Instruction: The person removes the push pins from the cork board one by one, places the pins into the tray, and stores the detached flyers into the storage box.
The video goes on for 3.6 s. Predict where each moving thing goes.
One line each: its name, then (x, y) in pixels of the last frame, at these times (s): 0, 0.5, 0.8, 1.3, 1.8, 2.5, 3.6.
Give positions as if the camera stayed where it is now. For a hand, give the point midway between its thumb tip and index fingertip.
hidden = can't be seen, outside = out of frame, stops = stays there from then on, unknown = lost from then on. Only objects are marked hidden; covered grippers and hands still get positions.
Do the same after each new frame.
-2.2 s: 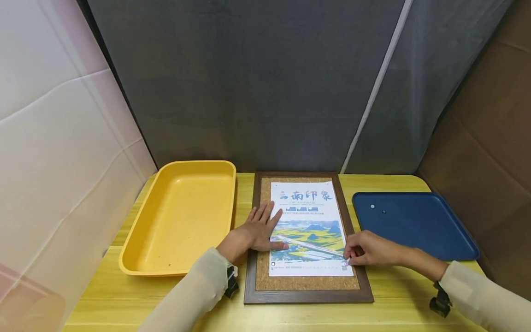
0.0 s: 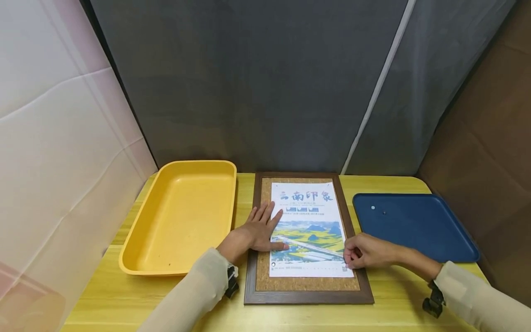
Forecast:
pink push pin: (347, 266) (347, 266) (347, 266) (346, 266) (344, 255) (339, 236) (330, 216)

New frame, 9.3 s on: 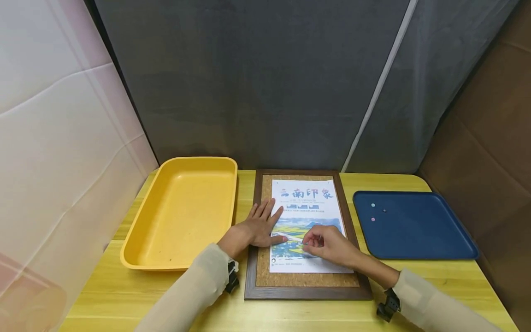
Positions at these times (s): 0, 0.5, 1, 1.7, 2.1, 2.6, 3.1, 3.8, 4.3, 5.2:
black push pin: (273, 261) (273, 261) (273, 261) (274, 261) (274, 260) (274, 261) (273, 261) (275, 262) (282, 258) (303, 246)
right hand: (292, 246) (276, 256) (267, 260) (265, 259) (265, 260) (266, 259) (266, 261) (268, 264) (275, 258) (293, 247)

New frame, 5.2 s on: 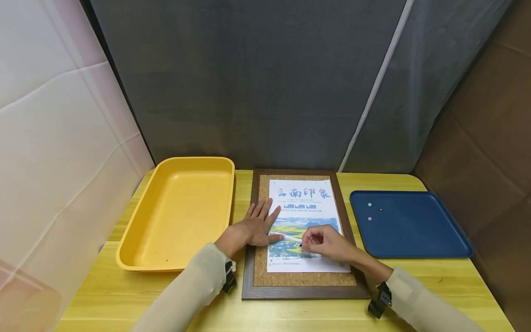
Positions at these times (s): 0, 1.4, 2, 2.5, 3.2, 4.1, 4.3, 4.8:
black push pin: (300, 245) (340, 229) (353, 225) (367, 222) (378, 224) (377, 224) (376, 225) hidden
right hand: (291, 247) (330, 229) (343, 224) (356, 221) (366, 223) (365, 224) (362, 219) (341, 208)

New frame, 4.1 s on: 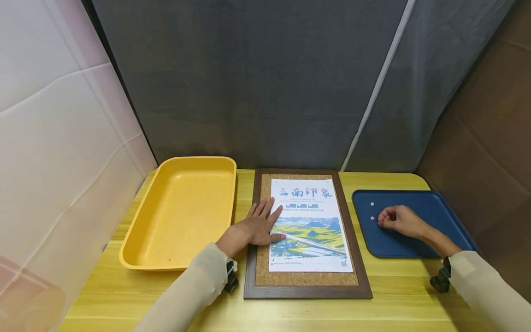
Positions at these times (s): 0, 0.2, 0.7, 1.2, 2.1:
left hand: (273, 220) (273, 219) (269, 206) stops
right hand: (367, 223) (365, 219) (343, 208) (328, 204) (321, 204)

